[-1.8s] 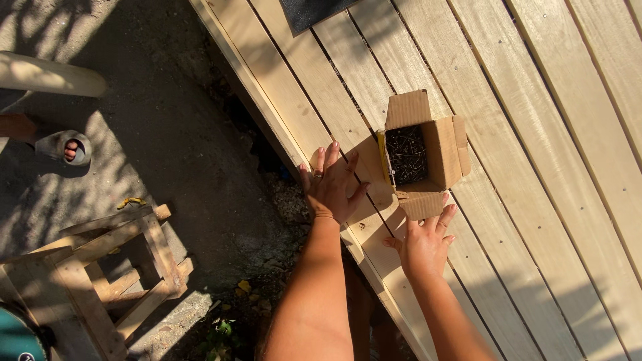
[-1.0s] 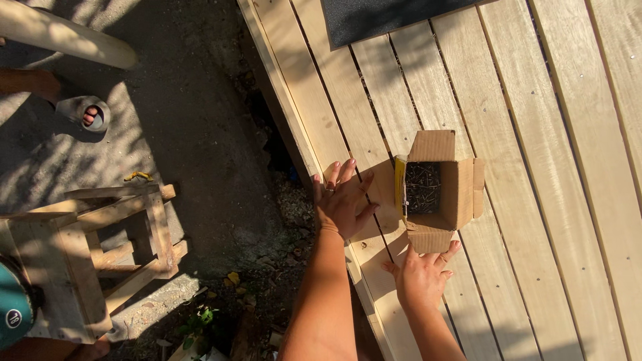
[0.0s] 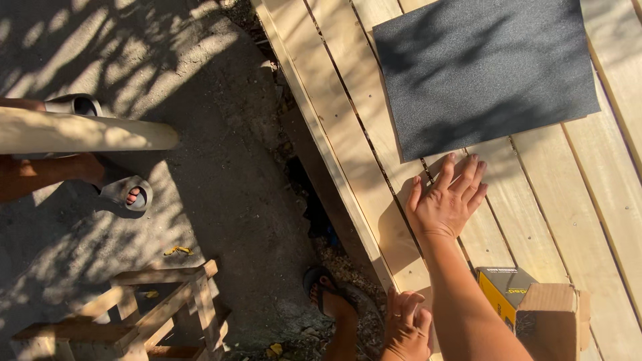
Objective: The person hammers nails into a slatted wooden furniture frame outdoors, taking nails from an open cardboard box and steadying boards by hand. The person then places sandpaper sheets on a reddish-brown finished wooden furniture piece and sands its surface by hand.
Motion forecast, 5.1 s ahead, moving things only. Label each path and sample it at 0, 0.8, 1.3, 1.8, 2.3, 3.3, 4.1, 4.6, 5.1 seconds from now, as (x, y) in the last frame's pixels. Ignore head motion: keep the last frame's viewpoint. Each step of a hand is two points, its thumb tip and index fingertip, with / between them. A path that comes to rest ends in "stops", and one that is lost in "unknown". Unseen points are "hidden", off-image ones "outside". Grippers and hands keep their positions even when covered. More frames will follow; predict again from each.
large sandpaper sheet, black with yellow 3M backing: (487, 72) (471, 81) (393, 95) (391, 65) hidden hidden hidden hidden hidden
left hand: (428, 308)/(426, 300) (403, 119)/(379, 108) (320, 124)/(307, 117) (188, 70)/(216, 3) unknown
right hand: (416, 179)/(454, 153) (408, 196)/(443, 173) (421, 185)/(450, 164) outside unknown

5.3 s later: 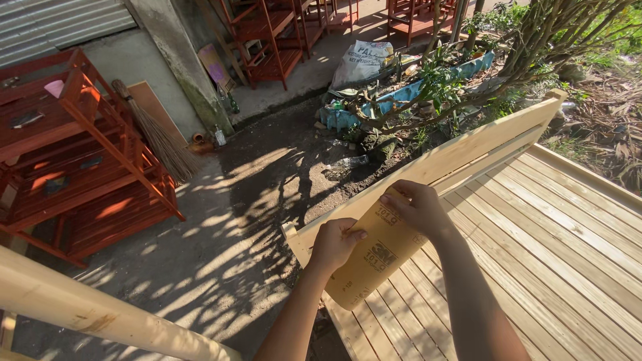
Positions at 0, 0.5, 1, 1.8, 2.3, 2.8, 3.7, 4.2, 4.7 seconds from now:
large sandpaper sheet, black with yellow 3M backing: (376, 251) (358, 250) (323, 228) (250, 237) (233, 241) outside outside outside outside
left hand: (366, 233)/(365, 230) (351, 234)/(349, 223) (300, 227)/(290, 219) (197, 226)/(197, 231) (178, 238)/(171, 233) outside outside outside outside
right hand: (383, 197)/(387, 193) (370, 200)/(368, 197) (353, 185)/(351, 184) (289, 191)/(287, 192) (264, 194)/(262, 186) (111, 295)/(113, 289) outside outside/(0, 210) outside

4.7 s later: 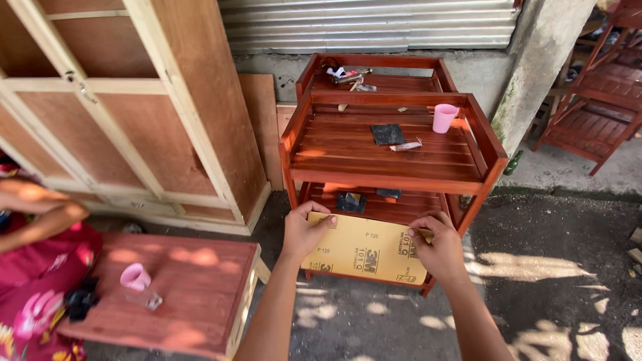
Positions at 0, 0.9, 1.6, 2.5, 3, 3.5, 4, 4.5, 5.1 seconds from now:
large sandpaper sheet, black with yellow 3M backing: (367, 250) (358, 176) (352, 180) (351, 176) (350, 176) (350, 175) (346, 172) (361, 165) (345, 177)
pink plastic cup: (443, 117) (443, 117) (443, 117) (443, 117) (443, 117) (443, 117) (443, 117) (437, 121) (369, 141)
left hand: (336, 221)/(329, 218) (335, 154)/(337, 153) (331, 166)/(334, 164) (336, 169)/(334, 162) (339, 183)/(337, 165) (341, 195)/(343, 165) (340, 189)/(341, 160) (365, 177)/(362, 165) (366, 178)/(352, 162)
right hand: (412, 234)/(413, 228) (381, 161)/(379, 157) (371, 163)/(368, 159) (344, 173)/(364, 160) (338, 180)/(351, 162) (342, 191)/(348, 163) (356, 162)/(366, 137) (426, 138)/(455, 114) (367, 163)/(370, 136)

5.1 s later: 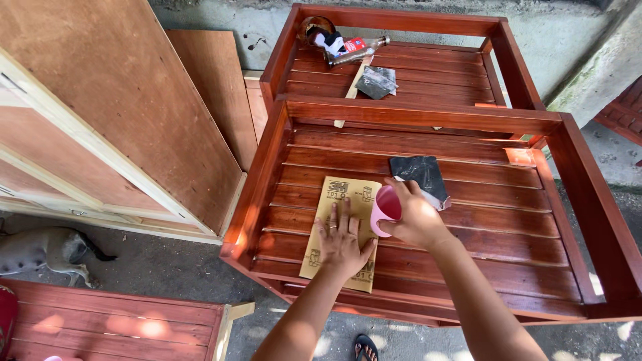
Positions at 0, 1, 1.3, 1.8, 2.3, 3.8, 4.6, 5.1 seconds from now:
large sandpaper sheet, black with yellow 3M backing: (343, 233) (355, 229) (352, 233) (353, 229) (356, 228) (358, 224) (345, 210) (346, 212)
pink plastic cup: (387, 210) (396, 184) (393, 162) (396, 191) (395, 212) (387, 259) (398, 223) (379, 180)
left hand: (375, 239)/(354, 205) (388, 238)/(376, 206) (386, 240)/(373, 208) (373, 227)/(367, 200) (371, 225)/(366, 199) (372, 228)/(374, 205) (374, 230)/(367, 201) (371, 232)/(365, 203)
right hand: (379, 227)/(386, 177) (387, 197)/(400, 157) (383, 175)/(396, 139) (385, 210)/(396, 166) (387, 231)/(393, 187) (380, 281)/(377, 230) (386, 241)/(399, 193) (371, 196)/(380, 153)

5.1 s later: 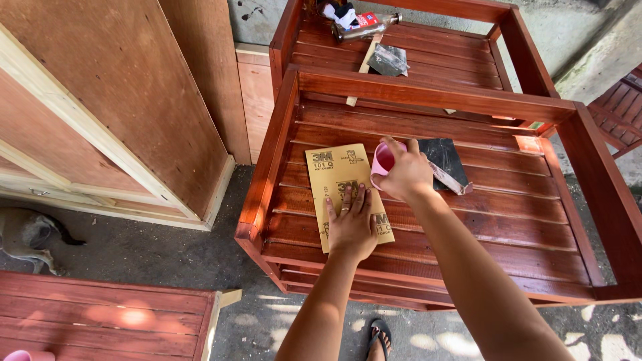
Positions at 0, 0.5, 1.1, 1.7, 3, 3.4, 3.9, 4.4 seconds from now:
large sandpaper sheet, black with yellow 3M backing: (347, 197) (348, 192) (348, 181) (350, 179) (349, 173) (348, 189) stops
pink plastic cup: (384, 163) (407, 229) (397, 184) (411, 217) (408, 215) (397, 210) (379, 171) (371, 159)
left hand: (373, 217)/(367, 188) (374, 211)/(369, 184) (378, 201)/(370, 173) (375, 198)/(371, 172) (377, 194)/(370, 168) (382, 212)/(370, 182) (377, 209)/(367, 180) (376, 210)/(366, 180)
right hand: (374, 180)/(385, 136) (397, 246)/(405, 193) (389, 200)/(396, 153) (408, 236)/(405, 184) (407, 232)/(411, 179) (394, 223)/(396, 175) (377, 183)/(386, 136) (368, 174)/(376, 128)

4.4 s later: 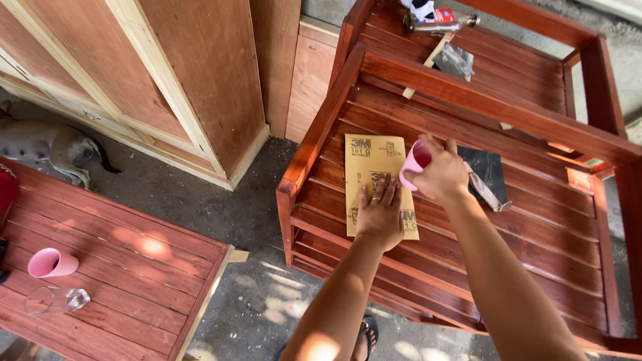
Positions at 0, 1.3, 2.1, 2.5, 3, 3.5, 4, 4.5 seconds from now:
large sandpaper sheet, black with yellow 3M backing: (379, 186) (383, 217) (355, 211) (360, 216) (375, 221) (398, 214) (383, 226) (373, 227)
pink plastic cup: (416, 163) (384, 125) (395, 119) stops
left hand: (403, 215)/(401, 183) (393, 208)/(378, 176) (349, 173)/(319, 147) (354, 151)/(348, 144) (380, 155)/(387, 141) (400, 189)/(404, 165) (390, 199)/(379, 164) (366, 190)/(365, 161)
right hand: (405, 178)/(424, 135) (374, 140)/(388, 99) (369, 188)/(378, 165) (346, 209)/(374, 161) (397, 183)/(406, 160) (455, 198)/(456, 184) (440, 210)/(445, 192) (382, 196)/(386, 174)

